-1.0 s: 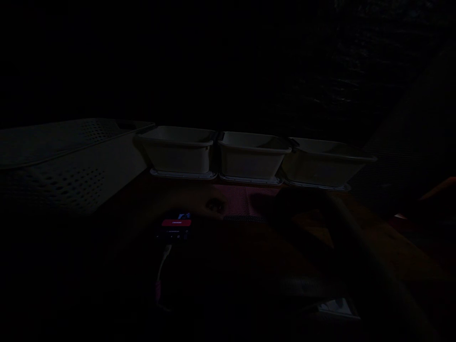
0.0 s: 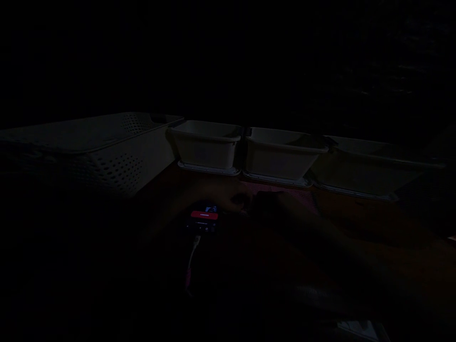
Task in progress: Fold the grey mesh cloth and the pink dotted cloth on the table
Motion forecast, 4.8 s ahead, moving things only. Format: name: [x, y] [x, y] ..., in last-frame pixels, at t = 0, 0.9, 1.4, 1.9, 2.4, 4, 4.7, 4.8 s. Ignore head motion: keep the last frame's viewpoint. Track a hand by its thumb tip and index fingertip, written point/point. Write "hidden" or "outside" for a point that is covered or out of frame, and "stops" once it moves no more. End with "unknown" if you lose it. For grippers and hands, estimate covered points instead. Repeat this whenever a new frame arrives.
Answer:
pink dotted cloth: [280, 195] [285, 196] [283, 201] [283, 202] [280, 200] [269, 200] stops
left hand: [242, 210]/[249, 212] [246, 198]/[248, 193] [242, 202]/[246, 198] [243, 206]/[249, 200] [236, 210]/[245, 205] [246, 211]/[247, 207] [243, 209]/[245, 208] [243, 209]/[244, 208]
right hand: [257, 211]/[259, 215] [253, 204]/[252, 203] [246, 207]/[243, 196] [244, 202]/[241, 194] [245, 210]/[247, 206] [303, 216]/[293, 213] [299, 213]/[290, 214] [300, 214]/[290, 215]

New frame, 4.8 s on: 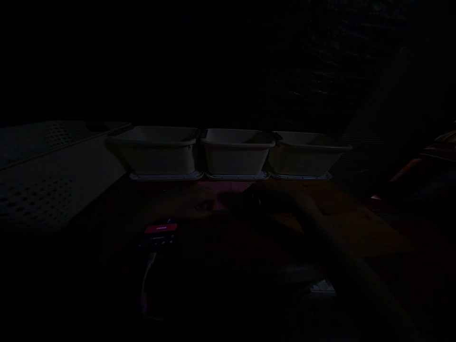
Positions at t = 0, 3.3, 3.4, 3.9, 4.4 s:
left hand: [207, 212]/[209, 212] [210, 211]/[224, 213] stops
right hand: [259, 205]/[252, 208] [273, 196]/[269, 196] [272, 197]/[268, 196] [240, 192]/[232, 185] [227, 212]/[215, 202]

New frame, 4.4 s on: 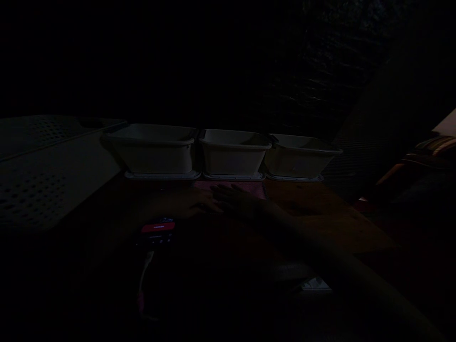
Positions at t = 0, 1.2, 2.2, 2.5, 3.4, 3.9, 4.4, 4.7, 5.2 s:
left hand: [208, 210]/[222, 213] [203, 209]/[212, 187] [204, 206]/[214, 192] unknown
right hand: [223, 211]/[212, 202] [222, 199]/[216, 186] stops

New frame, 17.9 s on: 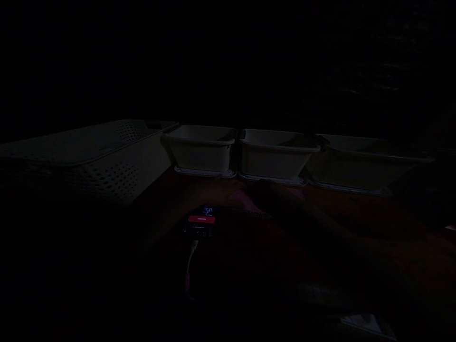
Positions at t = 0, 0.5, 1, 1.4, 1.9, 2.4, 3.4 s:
left hand: [241, 206]/[250, 188] [241, 206]/[246, 187] [237, 184]/[239, 181] [239, 201]/[239, 200] [238, 206]/[241, 206] [234, 215]/[237, 211] [231, 211]/[232, 208]
right hand: [247, 208]/[241, 197] [271, 189]/[266, 187] [292, 185]/[286, 186] [284, 185]/[276, 182] [264, 206]/[258, 208] unknown

